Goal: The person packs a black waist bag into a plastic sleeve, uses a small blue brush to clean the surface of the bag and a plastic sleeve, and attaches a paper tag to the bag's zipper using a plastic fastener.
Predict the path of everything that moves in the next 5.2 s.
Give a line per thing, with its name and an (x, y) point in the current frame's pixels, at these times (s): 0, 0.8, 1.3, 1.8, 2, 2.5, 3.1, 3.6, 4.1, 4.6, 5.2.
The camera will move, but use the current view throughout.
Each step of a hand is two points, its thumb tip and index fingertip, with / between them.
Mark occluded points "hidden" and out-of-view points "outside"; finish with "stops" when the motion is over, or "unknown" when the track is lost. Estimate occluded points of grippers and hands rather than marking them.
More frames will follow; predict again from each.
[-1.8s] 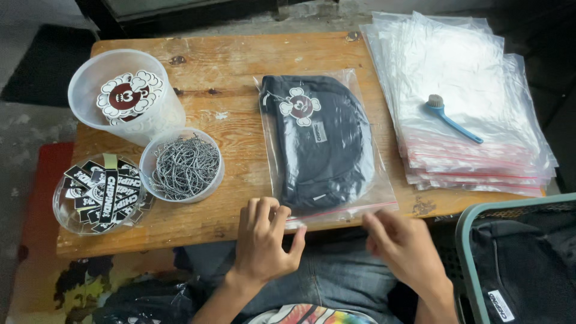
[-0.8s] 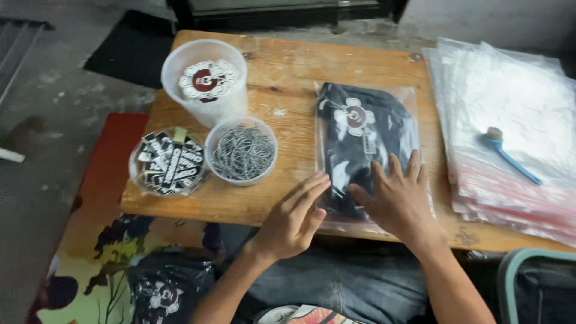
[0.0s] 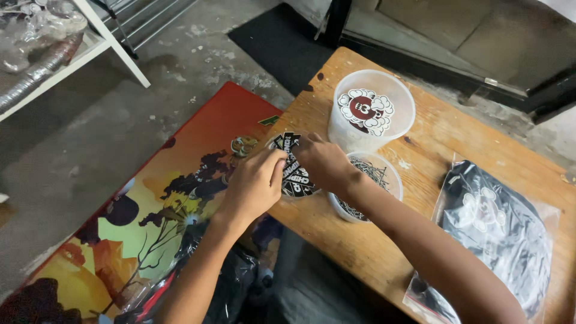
black waist bag in clear zip sleeve: (491, 243) (491, 243) (494, 258) (515, 270) (501, 260) (490, 257) stops
black rectangular logo sticker: hidden hidden outside (477, 290) (474, 255) (483, 258) stops
left hand: (283, 162)/(289, 161) (409, 230)/(414, 234) outside outside outside outside/(479, 313) (451, 315)/(466, 307) (454, 317)/(468, 309) (438, 312)/(466, 307) (444, 315)/(466, 308) (437, 314)/(465, 311)
right hand: (311, 162)/(302, 158) (446, 244)/(449, 246) outside outside (472, 319)/(500, 285) outside outside outside outside outside outside

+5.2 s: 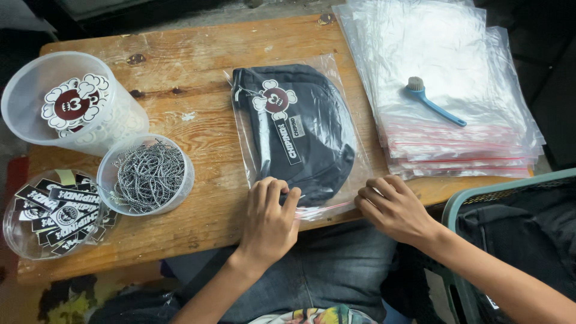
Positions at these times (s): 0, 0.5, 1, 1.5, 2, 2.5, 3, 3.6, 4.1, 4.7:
right hand: (358, 202)/(364, 207) (352, 202)/(358, 205) (347, 205)/(355, 208) (342, 208)/(350, 208) (335, 209)/(342, 207) (330, 209)/(334, 207) (330, 210)/(336, 208) (327, 207)/(331, 208) (322, 208)/(328, 208) (313, 211)/(317, 211)

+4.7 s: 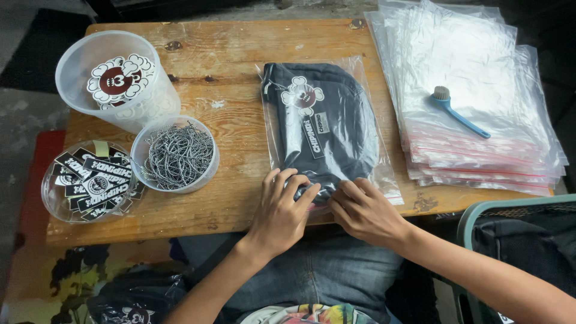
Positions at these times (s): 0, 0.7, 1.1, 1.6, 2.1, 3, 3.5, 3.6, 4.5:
black rectangular logo sticker: (312, 138) (312, 138) (312, 138) (312, 138) (312, 138) (312, 138) (312, 138) (312, 138) (309, 126)
left hand: (307, 204)/(319, 186) (294, 208)/(301, 181) (289, 207)/(296, 183) (290, 207)/(294, 183) (288, 211)/(295, 187) (285, 227)/(298, 192) (279, 226)/(295, 192) (278, 226)/(294, 192) (306, 187)/(291, 180)
right hand: (333, 206)/(337, 206) (327, 207)/(330, 207) (323, 209)/(320, 206) (317, 209)/(317, 207) (308, 210)/(313, 210) (300, 212)/(308, 211) (293, 215)/(299, 210) (295, 212)/(299, 210) (341, 86)/(367, 72)

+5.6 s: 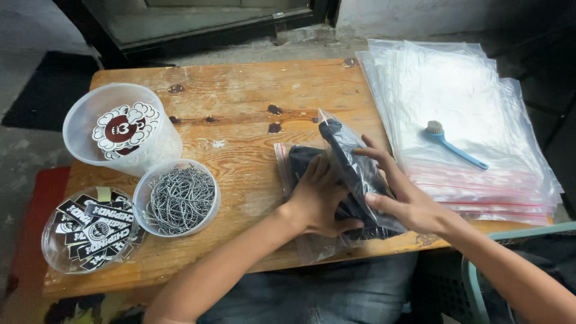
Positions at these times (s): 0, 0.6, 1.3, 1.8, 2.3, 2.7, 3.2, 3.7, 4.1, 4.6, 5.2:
black waist bag in clear zip sleeve: (347, 189) (340, 191) (325, 194) (316, 190) (313, 188) (314, 188) (326, 198) (333, 201) (332, 198) (327, 198) (332, 200)
left hand: (363, 226)/(351, 187) (322, 206)/(316, 168) (318, 178)/(325, 143) (317, 184)/(321, 143) (310, 181)/(318, 141) (309, 181)/(318, 143) (326, 189)/(325, 151) (340, 204)/(341, 155) (328, 194)/(332, 154) (320, 185)/(331, 155) (343, 173)/(352, 151)
right hand: (360, 201)/(350, 150) (366, 185)/(359, 135) (308, 217)/(320, 161) (309, 217)/(331, 159) (298, 218)/(317, 161) (297, 220)/(317, 165) (319, 213)/(329, 164) (314, 224)/(329, 168) (313, 225)/(326, 175) (312, 236)/(322, 181) (308, 233)/(319, 185)

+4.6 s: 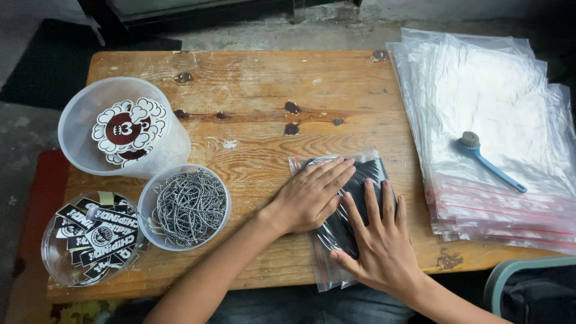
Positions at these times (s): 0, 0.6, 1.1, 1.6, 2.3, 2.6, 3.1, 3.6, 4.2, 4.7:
left hand: (342, 200)/(356, 168) (369, 190)/(380, 164) (361, 182)/(375, 160) (360, 182)/(375, 161) (337, 230)/(345, 223) (339, 231)/(345, 232) (335, 231)/(344, 229) (333, 231)/(343, 230) (335, 231)/(344, 229) (344, 231)/(345, 231)
right hand: (329, 254)/(345, 196) (325, 249)/(341, 199) (325, 249)/(341, 197) (325, 264)/(337, 207) (356, 239)/(347, 207) (317, 163)/(318, 153) (302, 156)/(302, 160) (304, 156)/(303, 158) (300, 158)/(302, 158) (307, 165)/(303, 166)

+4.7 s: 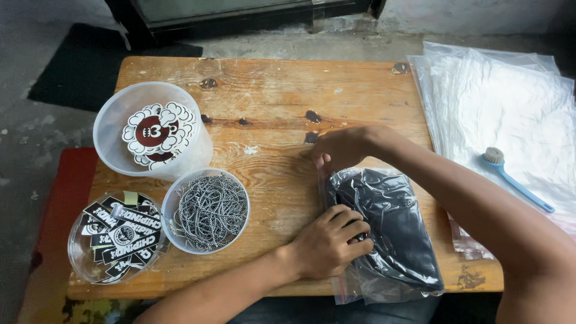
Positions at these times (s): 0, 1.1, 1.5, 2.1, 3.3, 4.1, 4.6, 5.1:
black waist bag in clear zip sleeve: (380, 229) (381, 232) (380, 231) (379, 229) outside outside outside hidden
left hand: (366, 244)/(367, 244) (359, 243)/(367, 244) (358, 242)/(367, 242) (346, 207)/(316, 186) outside outside outside outside
right hand: (326, 175)/(323, 175) (327, 169)/(323, 172) (327, 165)/(325, 170) (344, 218)/(387, 174) (318, 261)/(314, 252) outside outside outside

